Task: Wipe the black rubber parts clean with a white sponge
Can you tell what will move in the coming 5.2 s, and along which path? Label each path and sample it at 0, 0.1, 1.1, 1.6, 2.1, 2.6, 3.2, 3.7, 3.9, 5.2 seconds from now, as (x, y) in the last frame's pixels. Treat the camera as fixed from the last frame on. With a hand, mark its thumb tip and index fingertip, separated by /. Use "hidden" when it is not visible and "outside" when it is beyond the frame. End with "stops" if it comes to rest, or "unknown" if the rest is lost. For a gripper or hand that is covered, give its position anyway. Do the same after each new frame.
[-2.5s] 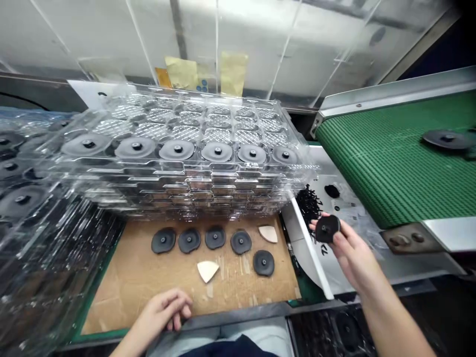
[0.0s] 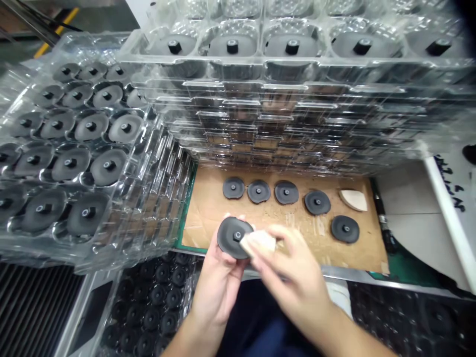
black rubber disc: (236, 237) (239, 245) (254, 254) (262, 258) (261, 253) (266, 258) (255, 252) (255, 238) (256, 236) (277, 248)
white triangular sponge: (258, 242) (260, 253) (282, 254) (287, 240) (295, 243) (295, 274) (286, 262) (313, 258) (297, 269) (271, 269)
left hand: (233, 246)/(228, 217) (236, 254)/(230, 220) (249, 264)/(250, 224) (259, 272)/(257, 225) (265, 262)/(252, 222) (280, 295)/(242, 231) (271, 265)/(249, 224) (244, 245)/(242, 212) (246, 243)/(246, 211) (291, 286)/(281, 240)
right hand: (267, 253)/(251, 237) (261, 264)/(243, 252) (286, 255)/(265, 245) (295, 261)/(276, 250) (297, 276)/(279, 262) (296, 289)/(283, 269) (284, 271)/(262, 254) (324, 248)/(297, 253) (300, 256)/(285, 253) (298, 286)/(273, 281)

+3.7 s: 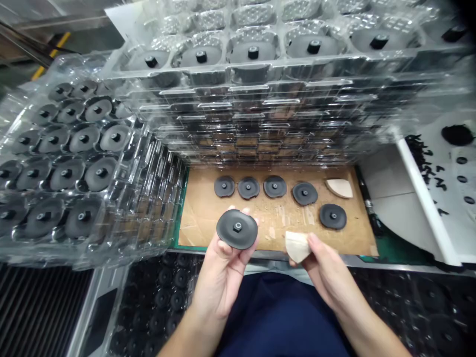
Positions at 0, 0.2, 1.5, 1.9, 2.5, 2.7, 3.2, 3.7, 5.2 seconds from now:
black rubber disc: (237, 229) (239, 228) (255, 235) (255, 253) (257, 279) (244, 244) (235, 228) (241, 245) (252, 240)
white triangular sponge: (297, 246) (283, 258) (243, 250) (242, 260) (268, 224) (273, 218) (275, 231) (242, 244) (272, 234)
left hand: (225, 235)/(228, 208) (227, 233)/(232, 207) (263, 265)/(261, 229) unknown
right hand: (305, 235)/(283, 243) (284, 245)/(273, 244) (266, 263)/(244, 261) (266, 260)/(241, 275) (258, 238)/(235, 247) (271, 212)/(263, 205) (276, 231)/(270, 222) (245, 245)/(227, 239) (272, 232)/(262, 225)

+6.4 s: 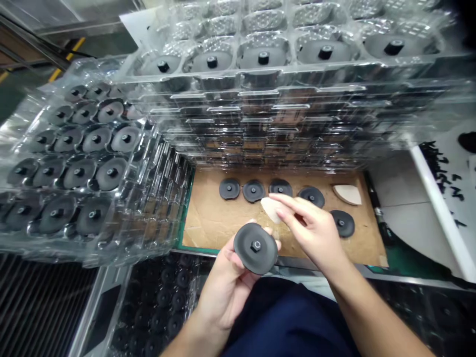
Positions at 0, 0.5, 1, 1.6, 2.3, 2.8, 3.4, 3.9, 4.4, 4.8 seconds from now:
black rubber disc: (256, 248) (251, 254) (259, 250) (267, 270) (271, 302) (272, 280) (255, 242) (262, 237) (262, 249) (262, 260)
white triangular sponge: (272, 209) (244, 238) (270, 272) (248, 249) (254, 266) (271, 279) (291, 296) (321, 237) (260, 268) (285, 271)
left hand: (245, 251)/(256, 223) (253, 249)/(251, 221) (265, 261)/(258, 228) (270, 271)/(275, 242) (254, 272)/(280, 250) (264, 274)/(277, 248) (246, 253)/(252, 215) (254, 246)/(256, 211) unknown
right hand: (275, 214)/(264, 203) (271, 241)/(254, 226) (279, 275)/(256, 271) (279, 249)/(250, 261) (299, 267)/(264, 268) (289, 260)/(259, 272) (291, 272)/(271, 261) (315, 241)/(303, 220) (273, 268)/(250, 258) (293, 269)/(270, 265)

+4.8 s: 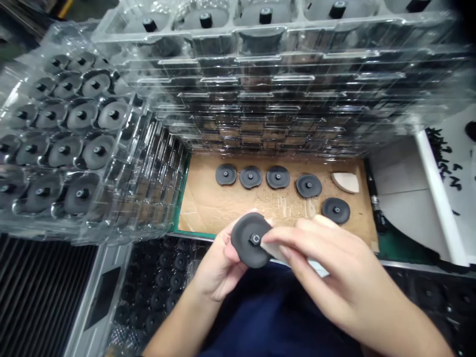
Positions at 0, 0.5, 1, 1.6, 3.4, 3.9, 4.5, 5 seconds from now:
black rubber disc: (253, 240) (222, 257) (247, 274) outside hidden hidden hidden hidden
white triangular sponge: (276, 251) (267, 210) (269, 207) (269, 207) (269, 207) (269, 207) (269, 207) (264, 211)
black rubber disc: hidden hidden hidden hidden hidden hidden (321, 254) (212, 209)
left hand: (241, 250)/(258, 212) (195, 255)/(237, 230) (253, 308)/(176, 267) outside/(242, 332) unknown
right hand: (284, 248)/(261, 245) (275, 215)/(267, 205) (266, 244)/(258, 233) outside unknown

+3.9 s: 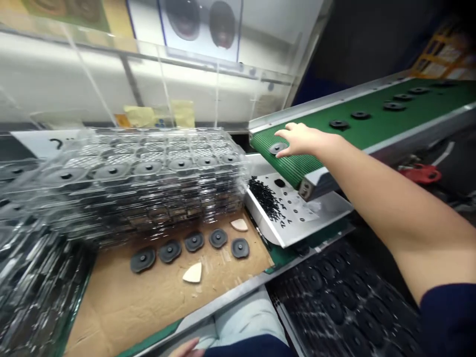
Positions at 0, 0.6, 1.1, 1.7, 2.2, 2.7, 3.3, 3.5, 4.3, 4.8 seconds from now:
white triangular sponge: (193, 274) (193, 274) (190, 281) (141, 312) (151, 281) (164, 279) (160, 297) (183, 261) (145, 291) (148, 305)
black rubber disc: (278, 149) (214, 284) (124, 304) (124, 302) (128, 309) (125, 304) (134, 300) (138, 292) (151, 299) (150, 298)
right hand: (277, 158)/(277, 137) (217, 295)/(200, 256) (194, 286)/(187, 276) (151, 306)/(130, 304) (157, 289)/(137, 293) (165, 301)/(143, 302) (164, 308)/(143, 304) (183, 269)/(176, 272) (146, 290)/(131, 298) (155, 292)/(141, 296)

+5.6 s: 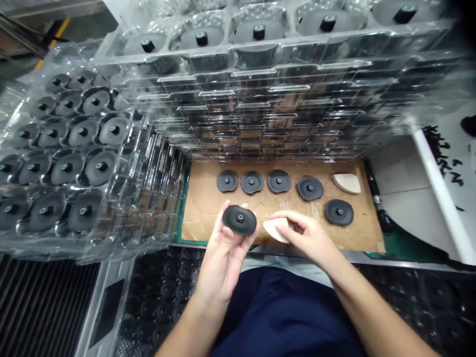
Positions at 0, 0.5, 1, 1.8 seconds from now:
white triangular sponge: (277, 229) (254, 248) (287, 247) hidden
black rubber disc: (239, 220) (243, 227) (249, 226) (247, 225)
left hand: (229, 223)/(229, 204) (249, 238)/(236, 207) (251, 240)/(239, 204) (258, 248)/(252, 219)
right hand: (274, 223)/(266, 221) (263, 247)/(246, 244) (281, 238)/(268, 237) (250, 240)/(233, 241)

